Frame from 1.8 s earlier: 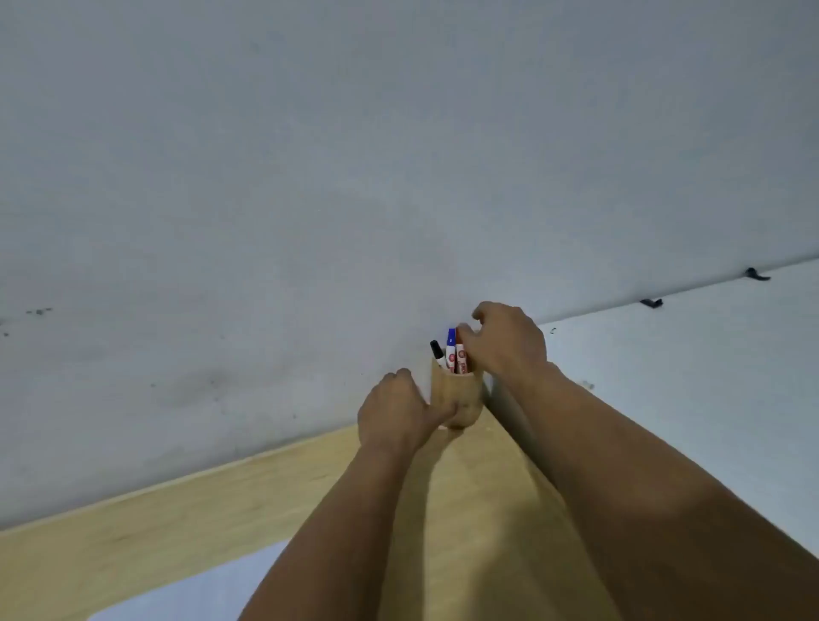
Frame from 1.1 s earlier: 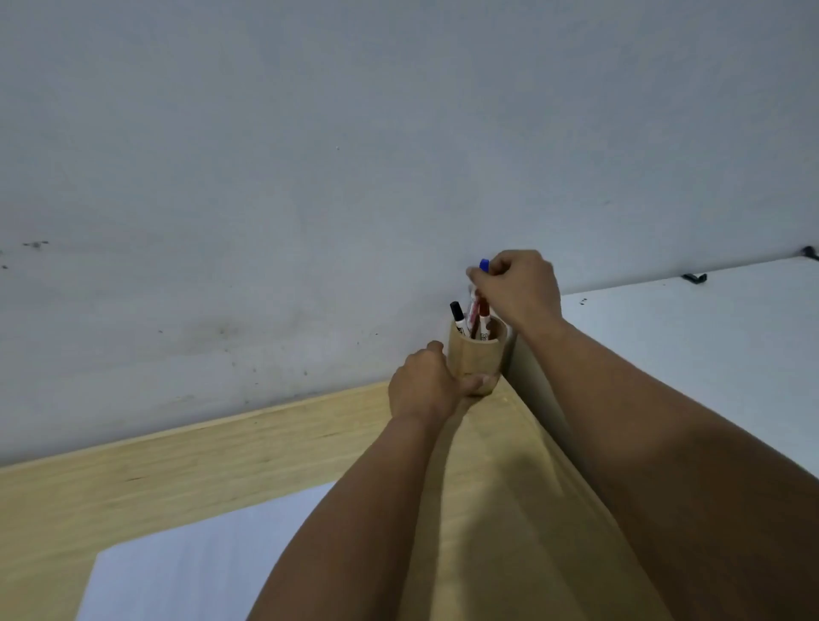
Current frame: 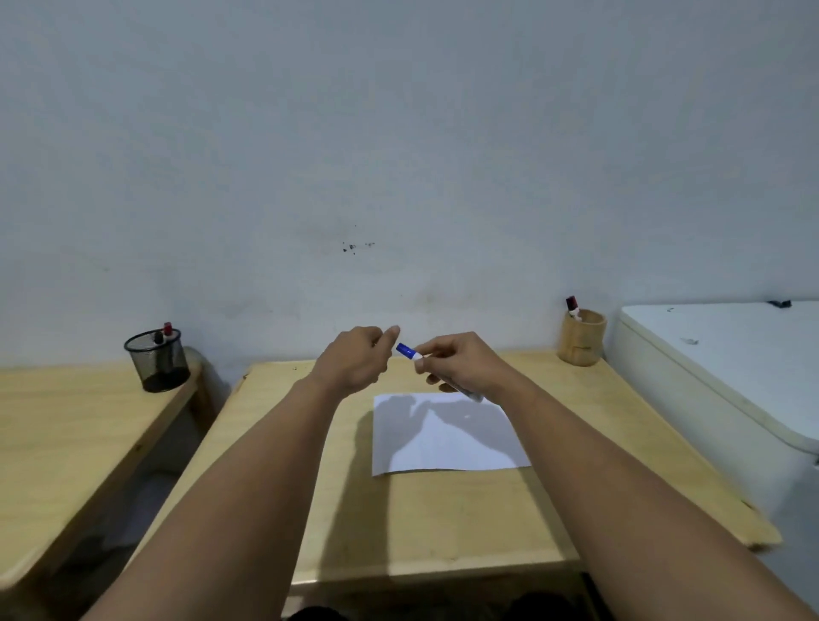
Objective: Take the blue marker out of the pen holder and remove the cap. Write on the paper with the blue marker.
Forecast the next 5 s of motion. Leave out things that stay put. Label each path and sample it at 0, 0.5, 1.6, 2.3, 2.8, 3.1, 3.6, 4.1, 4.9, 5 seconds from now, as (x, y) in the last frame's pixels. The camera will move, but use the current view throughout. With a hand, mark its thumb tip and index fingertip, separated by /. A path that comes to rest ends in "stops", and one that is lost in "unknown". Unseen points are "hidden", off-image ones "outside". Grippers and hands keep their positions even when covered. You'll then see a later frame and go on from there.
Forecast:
blue marker with white barrel: (442, 374) (417, 377) (447, 357) (403, 374) (405, 383) (402, 382) (397, 382) (401, 379) (429, 363) (415, 356)
blue marker cap: (404, 350) (391, 364) (357, 396) (356, 398) (356, 398) (356, 398) (356, 398) (356, 398) (359, 358) (365, 349)
left hand: (395, 326)/(385, 359) (385, 347)/(375, 372) (370, 388)/(361, 379) (384, 453)/(353, 400) (383, 462)/(355, 407) (383, 462)/(354, 406) (382, 461)/(354, 408) (378, 440)/(356, 417) (355, 351)/(357, 356) (360, 340)/(362, 344)
right hand: (418, 364)/(416, 360) (401, 380)/(399, 376) (429, 349)/(420, 356) (373, 372)/(383, 387) (383, 383)/(388, 398) (383, 388)/(387, 401) (378, 389)/(380, 401) (374, 380)/(381, 395) (423, 346)/(410, 339) (416, 358)/(410, 347)

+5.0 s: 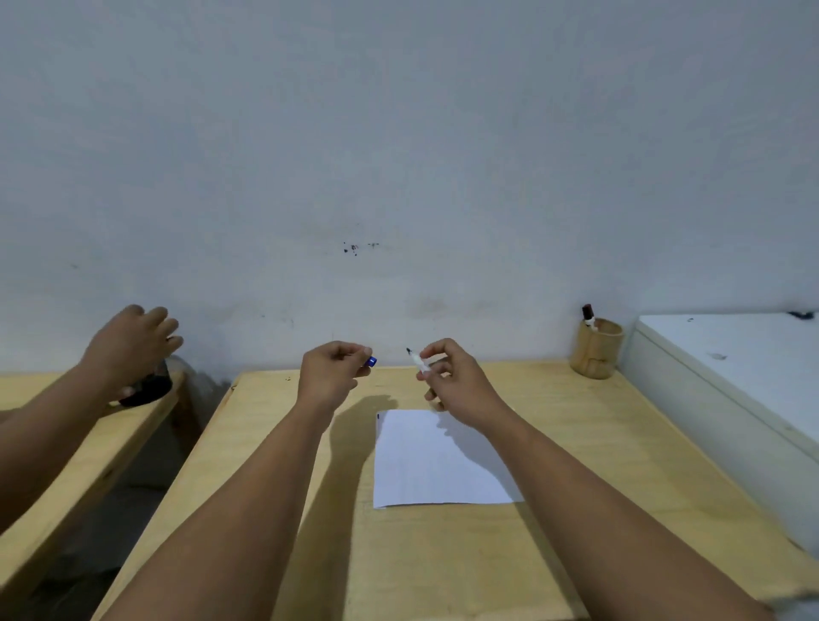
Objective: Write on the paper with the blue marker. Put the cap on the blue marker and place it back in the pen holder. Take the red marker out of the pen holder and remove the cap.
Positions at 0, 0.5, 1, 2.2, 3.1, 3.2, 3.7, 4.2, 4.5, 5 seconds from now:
blue marker with white barrel: (427, 371) (454, 370) (560, 342) (599, 325) stops
blue marker cap: (370, 362) (431, 350) (547, 320) (605, 307) (597, 307) stops
red marker with white barrel: (591, 324) (591, 324) (591, 324) hidden (636, 279) (635, 290) (524, 350) (431, 339) (418, 344) (456, 378)
red marker cap: (589, 311) (589, 311) (589, 311) hidden (650, 233) (632, 241) (488, 313) (408, 323) (402, 333) (384, 361)
left hand: (365, 351)/(367, 356) (429, 342)/(430, 347) (521, 324)/(510, 313) (614, 347)/(587, 325) (574, 321)/(567, 315) (569, 309)/(565, 306) (490, 285)/(472, 326) (398, 306)/(410, 339) (392, 320)/(406, 348) (349, 363)/(339, 378)
right hand: (427, 373)/(420, 360) (453, 372)/(442, 359) (560, 346)/(548, 332) (585, 310)/(588, 310) (650, 226)/(640, 236) (635, 235)/(620, 241) (491, 315)/(480, 313) (414, 335)/(415, 342) (408, 343)/(409, 349) (445, 353)/(449, 351)

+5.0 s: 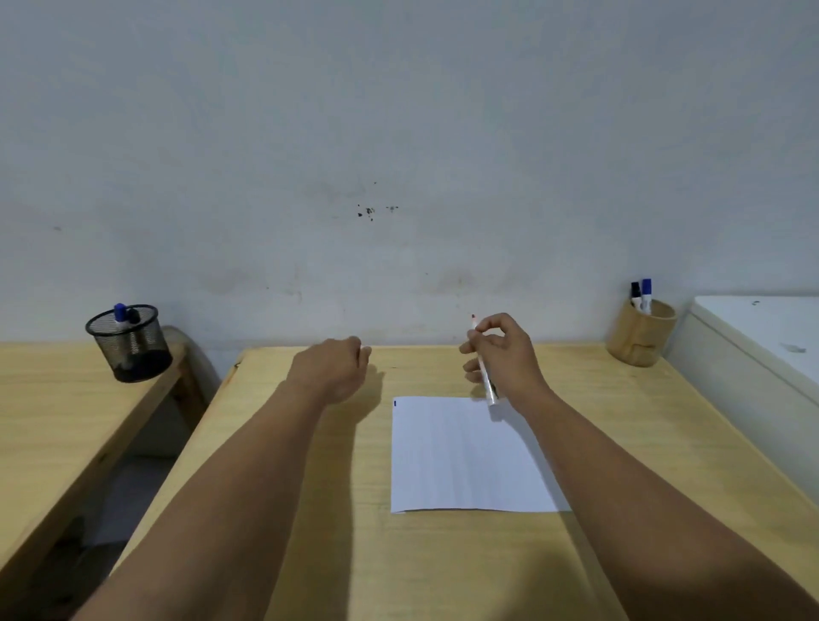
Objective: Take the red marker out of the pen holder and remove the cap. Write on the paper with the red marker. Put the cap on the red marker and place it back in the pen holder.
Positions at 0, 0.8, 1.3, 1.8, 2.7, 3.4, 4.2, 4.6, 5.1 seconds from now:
red marker with white barrel: (484, 365) (467, 355) (437, 380) (435, 384) (440, 379) (447, 368) (493, 361) (588, 354) (688, 283)
red marker cap: (403, 343) (369, 389) (369, 389) (369, 389) (369, 389) (372, 370) (464, 339) (563, 331) (705, 247)
left hand: (363, 344)/(352, 359) (396, 448)/(368, 389) (402, 475)/(367, 400) (398, 501)/(369, 406) (399, 471)/(369, 407) (374, 369)/(375, 367) (458, 325)/(461, 331) (555, 319)/(560, 329) (653, 333)/(608, 300)
right hand: (473, 336)/(477, 335) (435, 347)/(432, 363) (409, 374)/(415, 397) (411, 388)/(419, 406) (412, 378)/(419, 396) (454, 344)/(431, 334) (486, 359)/(477, 346) (575, 349)/(566, 336) (688, 264)/(699, 258)

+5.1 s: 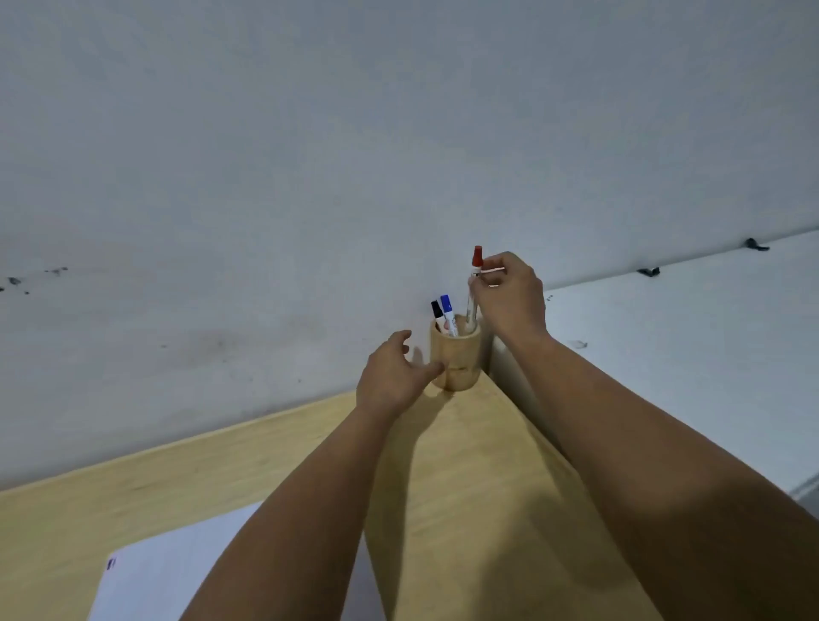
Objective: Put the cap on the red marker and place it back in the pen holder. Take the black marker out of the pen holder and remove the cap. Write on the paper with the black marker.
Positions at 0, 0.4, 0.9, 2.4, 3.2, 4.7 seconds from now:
red marker with white barrel: (472, 297) (450, 316) hidden (449, 322) stops
red marker cap: (477, 256) (444, 298) hidden (444, 304) stops
black marker with white barrel: (443, 325) (446, 315) (450, 301) (186, 436) (172, 505) (195, 499)
black marker cap: (436, 309) (436, 309) (453, 260) hidden (8, 606) (8, 606)
left hand: (449, 360)/(408, 328) (465, 362)/(434, 342) (447, 354)/(420, 340) (52, 563)/(42, 564) outside/(25, 596) outside/(42, 618)
right hand: (469, 276)/(477, 268) (429, 310)/(438, 307) (447, 258)/(456, 266) (171, 457)/(152, 439) (109, 516)/(127, 536) (141, 517)/(146, 545)

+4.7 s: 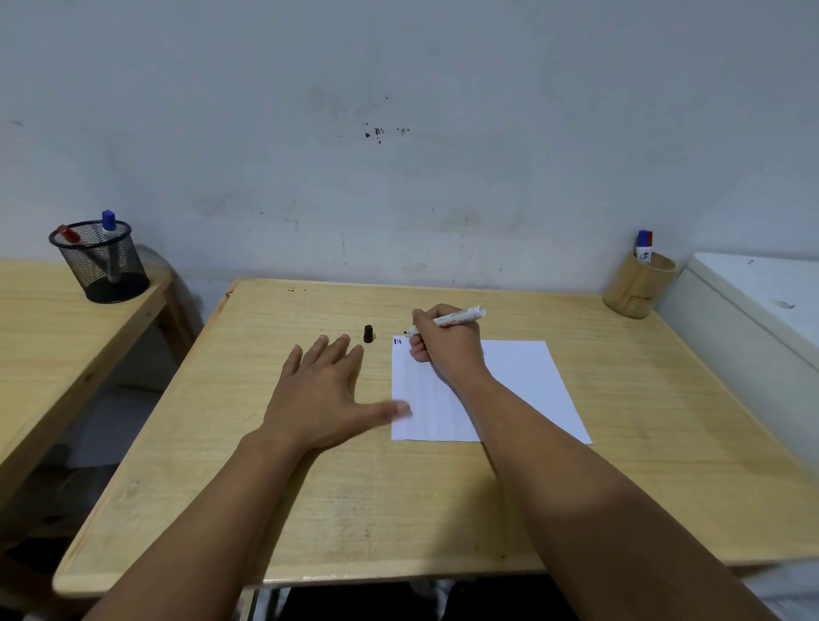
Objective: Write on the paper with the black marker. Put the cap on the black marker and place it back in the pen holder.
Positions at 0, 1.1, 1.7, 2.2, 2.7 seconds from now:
black marker with white barrel: (449, 319) (492, 277) (553, 306) (716, 232) (679, 218)
black marker cap: (369, 333) (451, 239) (534, 275) (730, 201) (688, 186)
left hand: (405, 398)/(366, 352) (448, 223)/(453, 231) (535, 264)/(542, 279) (644, 272)/(614, 243) (662, 294)/(634, 265)
right hand: (416, 318)/(421, 335) (492, 285)/(488, 261) (542, 306)/(541, 289) (712, 233)/(715, 227) (671, 226)/(690, 209)

